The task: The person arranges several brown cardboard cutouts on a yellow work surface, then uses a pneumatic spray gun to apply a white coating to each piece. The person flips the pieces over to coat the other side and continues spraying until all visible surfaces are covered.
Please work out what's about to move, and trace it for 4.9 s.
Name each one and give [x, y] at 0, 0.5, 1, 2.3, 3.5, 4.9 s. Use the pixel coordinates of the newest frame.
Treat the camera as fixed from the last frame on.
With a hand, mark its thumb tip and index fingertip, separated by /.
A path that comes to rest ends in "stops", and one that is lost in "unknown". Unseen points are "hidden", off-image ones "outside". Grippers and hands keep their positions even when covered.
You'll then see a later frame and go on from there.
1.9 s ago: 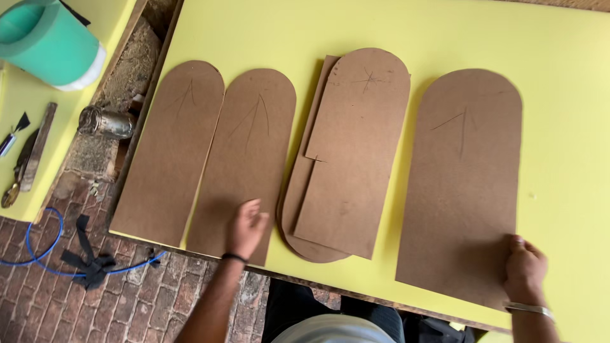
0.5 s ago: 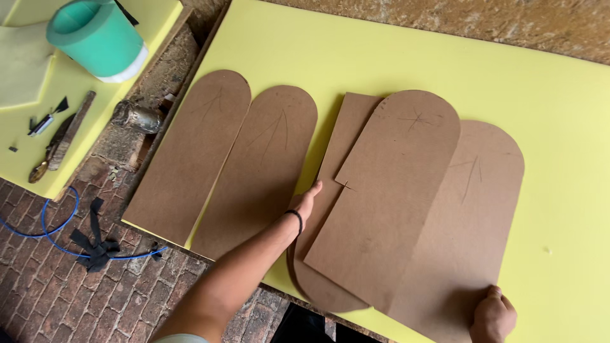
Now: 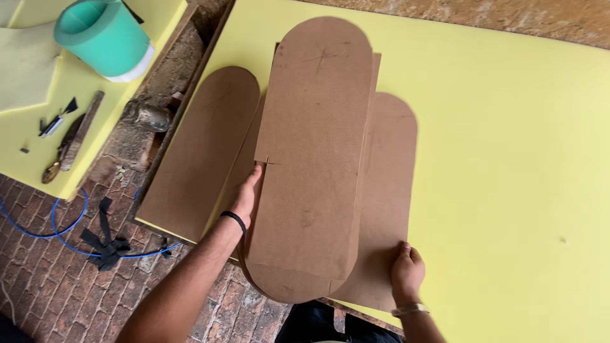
notched arched cardboard cutout: [313, 152] [323, 160] [291, 158] [207, 174] stops
wide arched cardboard cutout: [386, 200] [380, 222] stops
narrow arched cardboard cutout: hidden hidden [343, 165] [297, 179] [462, 232] [462, 232]
wide arched cardboard cutout: [295, 286] [294, 266] [294, 266] [294, 266] [315, 185] [498, 258]
left hand: [258, 168]/[257, 172] [281, 204]/[256, 189] [256, 196]/[251, 211] [258, 214]/[254, 215] [287, 238]/[259, 204] [442, 168]/[469, 148]
right hand: [408, 244]/[401, 250] [392, 260]/[402, 249] [314, 244]/[311, 235] [396, 212]/[408, 196] [389, 255]/[396, 241] [579, 311]/[562, 319]

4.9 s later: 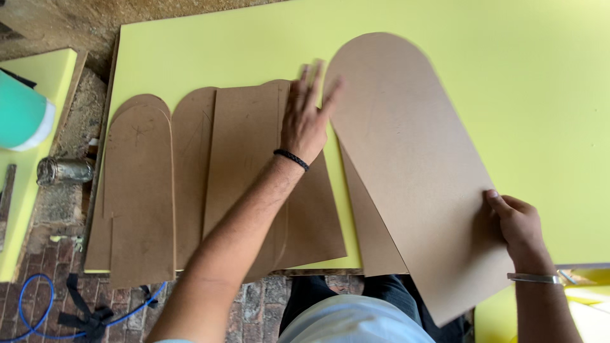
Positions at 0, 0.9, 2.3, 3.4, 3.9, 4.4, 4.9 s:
narrow arched cardboard cutout: [372, 233] [372, 165] stops
wide arched cardboard cutout: [419, 176] [450, 161] [454, 164] stops
wide arched cardboard cutout: [243, 167] [243, 167] [272, 158] [531, 180] [557, 159] stops
wide arched cardboard cutout: hidden hidden [228, 193] [228, 193] [228, 193] [238, 178] [251, 172]
left hand: [332, 115]/[340, 89] [399, 224]/[403, 203] [271, 200]/[268, 197] [366, 159]/[371, 143] [327, 207]/[325, 193] [254, 235]/[231, 233] [238, 235]/[200, 233]
right hand: [490, 193]/[484, 206] [496, 197]/[503, 199] [321, 197]/[326, 194] [602, 203]/[594, 213] [604, 192]/outside [426, 204]/[431, 187] [295, 255]/[287, 228]

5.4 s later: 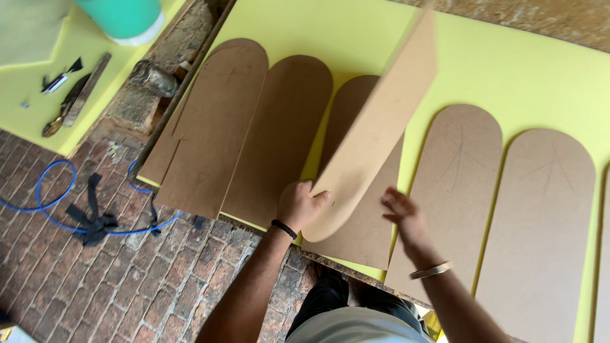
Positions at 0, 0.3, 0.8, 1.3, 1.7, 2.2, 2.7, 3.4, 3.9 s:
notched arched cardboard cutout: [214, 131] [214, 131] [214, 131] [214, 131] [214, 131] [214, 131] [223, 135] [237, 133] [310, 52]
wide arched cardboard cutout: [376, 133] [495, 208] outside outside outside hidden hidden hidden hidden
left hand: [328, 193]/[322, 188] [402, 216]/[413, 214] [497, 251]/[511, 241] [499, 292]/[497, 281] [478, 273]/[476, 265] [333, 207]/[330, 200] [216, 181]/[199, 171] [230, 170]/[225, 176] [326, 101]/[326, 111]
right hand: [387, 192]/[387, 183] [550, 224]/[515, 216] outside outside [560, 260]/[554, 266] [427, 221]/[424, 232] [321, 202]/[317, 207] [257, 189]/[279, 173] [351, 121]/[357, 110]

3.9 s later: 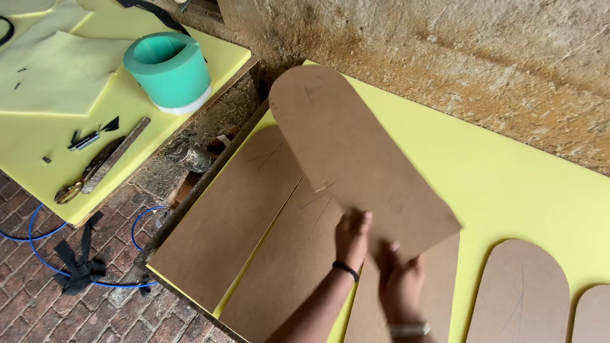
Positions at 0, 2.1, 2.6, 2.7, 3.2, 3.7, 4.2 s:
notched arched cardboard cutout: [360, 164] [401, 128] stops
metal pneumatic spray gun: [197, 159] [194, 160] [198, 157] [199, 155] [197, 133] [210, 145] [263, 145]
blue air hose: [38, 238] [38, 238] [38, 238] [38, 238] [99, 243] [65, 249] [91, 272]
left hand: [369, 214]/[366, 221] outside [157, 216]/[160, 208] [159, 220]/[161, 212] [182, 222]/[181, 212] [211, 226]/[205, 233] [224, 297]/[221, 303]
right hand: [397, 245]/[403, 230] [199, 182]/[222, 155] [202, 172]/[226, 155] [202, 172]/[227, 157] [201, 137]/[229, 122] [195, 178]/[245, 150] [259, 176]/[275, 161]

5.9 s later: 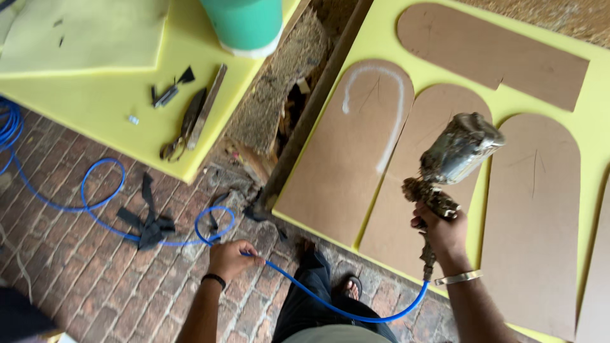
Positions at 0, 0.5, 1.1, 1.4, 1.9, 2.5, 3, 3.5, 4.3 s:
metal pneumatic spray gun: [450, 164] [382, 192] [461, 151] [456, 161] [437, 199] [556, 185] [602, 241] [549, 230] outside
blue air hose: [262, 261] [252, 286] [253, 270] [260, 260] [271, 267] [290, 270] [306, 286] [310, 287] [308, 274]
left hand: [264, 262]/[253, 257] [255, 294]/[239, 290] [252, 275]/[240, 269] [261, 266]/[249, 258] [272, 274]/[261, 262] [293, 279]/[280, 269] [309, 295]/[295, 283] [314, 295]/[302, 283] [314, 281]/[300, 272]
right hand: [420, 206]/[421, 202] [371, 243]/[371, 236] [420, 202]/[424, 196] [411, 208]/[415, 203] [404, 250]/[404, 242] [490, 225]/[501, 212] [527, 269]/[530, 263] [487, 270]/[494, 259] [525, 265]/[548, 250]

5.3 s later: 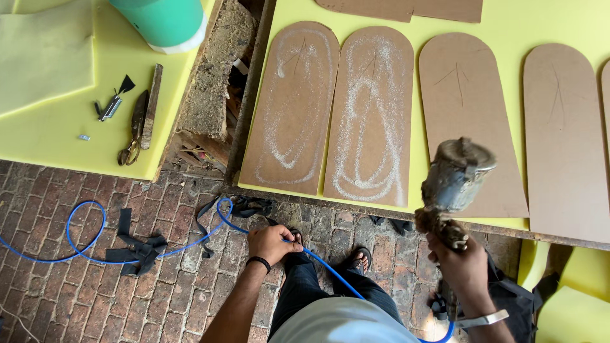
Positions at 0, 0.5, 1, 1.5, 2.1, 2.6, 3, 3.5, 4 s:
metal pneumatic spray gun: [453, 189] [528, 92] [564, 145] outside [573, 223] outside [609, 224] outside outside
blue air hose: [300, 248] [290, 232] [303, 237] [313, 231] [334, 249] [326, 235] [341, 254] [332, 235] [345, 250]
left hand: [302, 250]/[290, 242] [293, 234]/[279, 232] [306, 240]/[291, 235] [315, 233]/[300, 232] [338, 252]/[323, 241] [329, 238]/[313, 235] [346, 258]/[332, 247] [334, 236]/[321, 233] [348, 255]/[335, 242]
right hand: [431, 236]/[444, 218] [462, 151]/[469, 138] [502, 189]/[510, 178] [559, 129]/[572, 119] [520, 261]/[526, 251] [580, 180]/[593, 169] [549, 265]/[551, 259] [585, 188]/[601, 173] [573, 272]/[573, 263]

